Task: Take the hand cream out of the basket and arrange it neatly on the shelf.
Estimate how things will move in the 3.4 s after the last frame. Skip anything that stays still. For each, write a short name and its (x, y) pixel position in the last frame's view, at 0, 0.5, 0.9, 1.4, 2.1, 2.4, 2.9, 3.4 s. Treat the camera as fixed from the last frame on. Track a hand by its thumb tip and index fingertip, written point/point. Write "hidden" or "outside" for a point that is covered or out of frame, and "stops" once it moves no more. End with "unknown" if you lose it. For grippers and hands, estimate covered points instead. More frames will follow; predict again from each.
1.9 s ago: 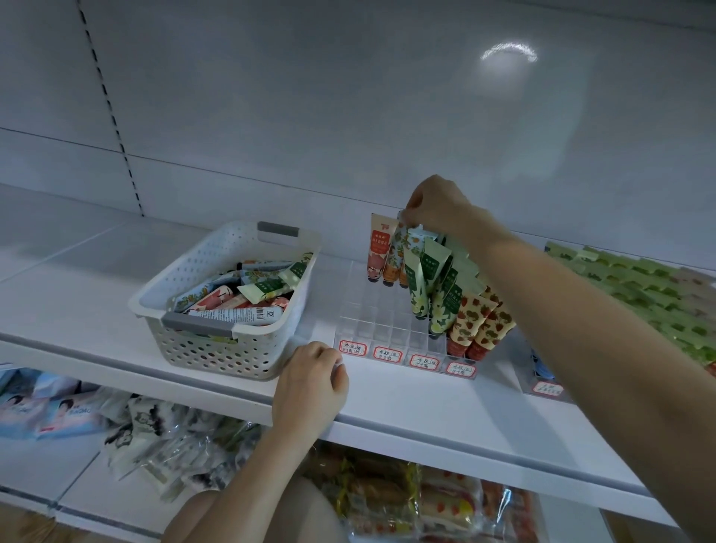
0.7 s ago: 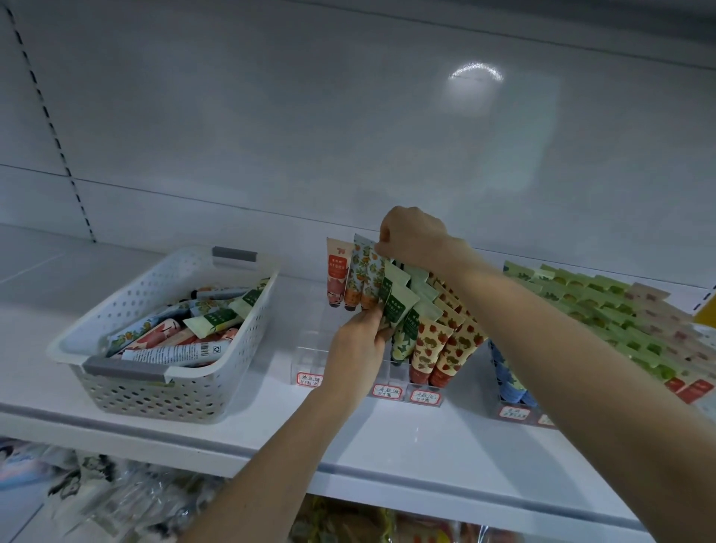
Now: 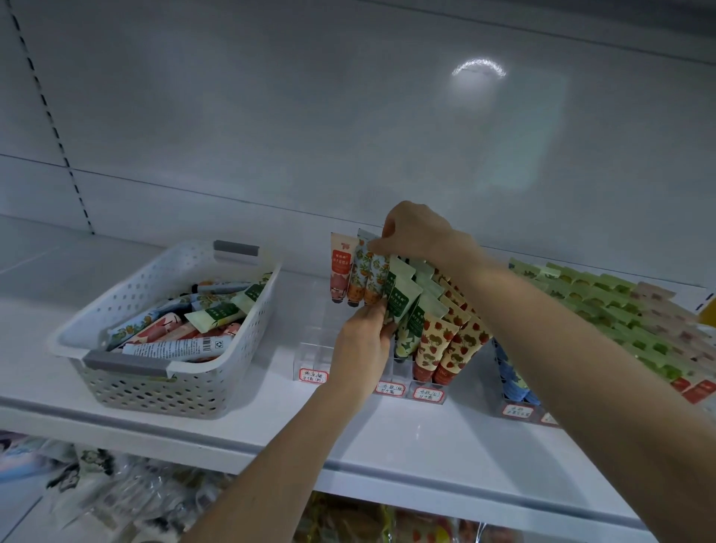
left hand: (392, 324)/(388, 304) (393, 324)/(387, 302) (393, 324)/(387, 303) (390, 326)/(388, 307) (391, 323)/(382, 311) (392, 325)/(383, 311) (304, 377)/(303, 363) (293, 473)/(296, 452)
right hand: (370, 244)/(387, 242) (363, 244)/(373, 236) (365, 241)/(366, 236) (367, 238)/(367, 239) (369, 224)/(373, 223) (378, 218)/(381, 217) (374, 212)/(375, 210) (387, 365)/(380, 363)

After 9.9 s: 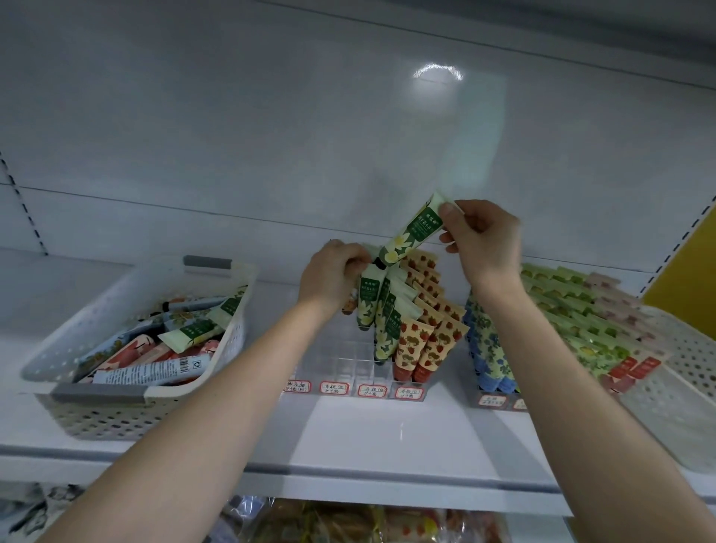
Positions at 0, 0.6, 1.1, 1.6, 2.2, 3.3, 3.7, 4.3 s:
red and pink hand cream tube: hidden (301, 303) (296, 321) (290, 341) (287, 357) (284, 305) (286, 318) (301, 253)
green floral hand cream tube: (414, 233) (413, 235) (404, 246) (371, 303) (371, 305) (361, 316) stops
left hand: (358, 257)/(367, 256) (362, 257)/(373, 260) (357, 257)/(367, 242) (312, 285)/(306, 284) (304, 294)/(298, 297) (245, 226)/(288, 238) (289, 260)/(284, 253) (300, 386)/(276, 362)
right hand: (447, 201)/(443, 206) (445, 207)/(440, 212) (433, 213)/(430, 220) (380, 278)/(387, 287) (380, 272)/(389, 278) (304, 339)/(293, 339) (306, 271)/(303, 269) (318, 216)/(321, 225)

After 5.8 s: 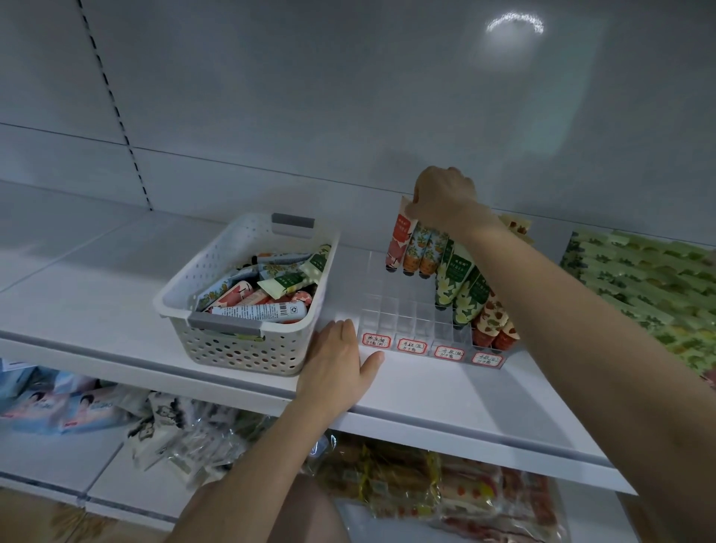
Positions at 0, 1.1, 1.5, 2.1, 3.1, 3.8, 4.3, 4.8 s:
blue and orange hand cream tube: hidden hidden hidden hidden (275, 241) (291, 213) (317, 193) (376, 185)
left hand: (382, 343)/(356, 318) (372, 336)/(360, 308) (366, 314)/(363, 313) (271, 266)/(255, 272) (246, 270)/(246, 272) (249, 286)/(246, 279) (253, 273)/(244, 280) (256, 219)/(252, 230)
right hand: (409, 197)/(419, 197) (421, 182)/(416, 194) (369, 216)/(367, 231) (304, 223)/(300, 226) (296, 234)/(292, 231) (303, 194)/(309, 198) (331, 168)/(340, 180) (392, 171)/(394, 161)

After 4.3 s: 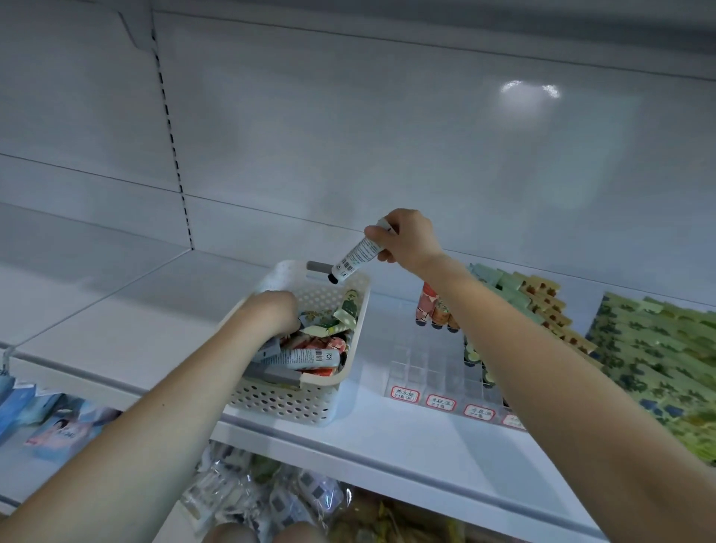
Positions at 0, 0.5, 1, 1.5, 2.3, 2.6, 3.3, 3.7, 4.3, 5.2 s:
blue and orange hand cream tube: (360, 253) (417, 251) (470, 299) (466, 314) (468, 315) (468, 315) (477, 329) stops
blue and orange hand cream tube: hidden (305, 268) (343, 272) (358, 277) (433, 303) (435, 310) (449, 315) (454, 337) (444, 317) (458, 315)
blue and orange hand cream tube: (266, 348) (272, 344) (311, 363) (319, 363) (399, 387) (396, 394) (399, 404) (389, 404) (410, 370) (405, 395)
left hand: (288, 319)/(281, 326) (298, 271)/(294, 281) (335, 266)/(340, 277) (347, 272)/(349, 287) (405, 303)/(406, 294) (405, 311)/(408, 301) (421, 320)/(423, 299) (420, 311)/(421, 307) (410, 290)/(423, 307) (415, 349)/(411, 339)
right hand: (370, 227)/(377, 237) (429, 234)/(430, 225) (483, 259)/(474, 252) (473, 276)/(469, 281) (483, 271)/(473, 273) (479, 268)/(476, 271) (452, 241)/(447, 261) (423, 267)/(412, 271) (434, 317)/(427, 298) (458, 275)/(461, 272)

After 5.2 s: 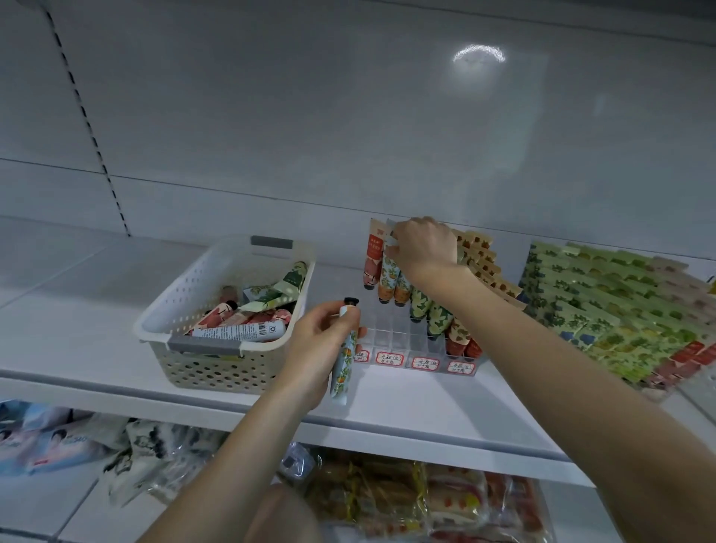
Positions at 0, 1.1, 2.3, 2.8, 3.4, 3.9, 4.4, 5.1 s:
blue and orange hand cream tube: (345, 350) (357, 332) (411, 285) (410, 287) (412, 286) (401, 279) stops
green floral hand cream tube: (291, 280) (291, 280) (291, 280) (291, 280) (291, 280) (291, 280) (292, 282) (290, 241)
green floral hand cream tube: (266, 301) (266, 301) (266, 301) (266, 301) (266, 301) (266, 301) (279, 292) (288, 285)
left hand: (356, 308)/(353, 300) (354, 287)/(360, 283) (348, 362)/(334, 348) (348, 364)/(337, 359) (343, 358)/(340, 359) (341, 315)/(340, 316) (293, 300)/(270, 293) (284, 295)/(265, 292)
right hand: (396, 235)/(401, 233) (391, 219)/(400, 225) (406, 252)/(422, 256) (412, 304)/(419, 289) (418, 258)/(431, 268) (359, 231)/(362, 243) (294, 249)/(291, 257) (282, 223)/(297, 235)

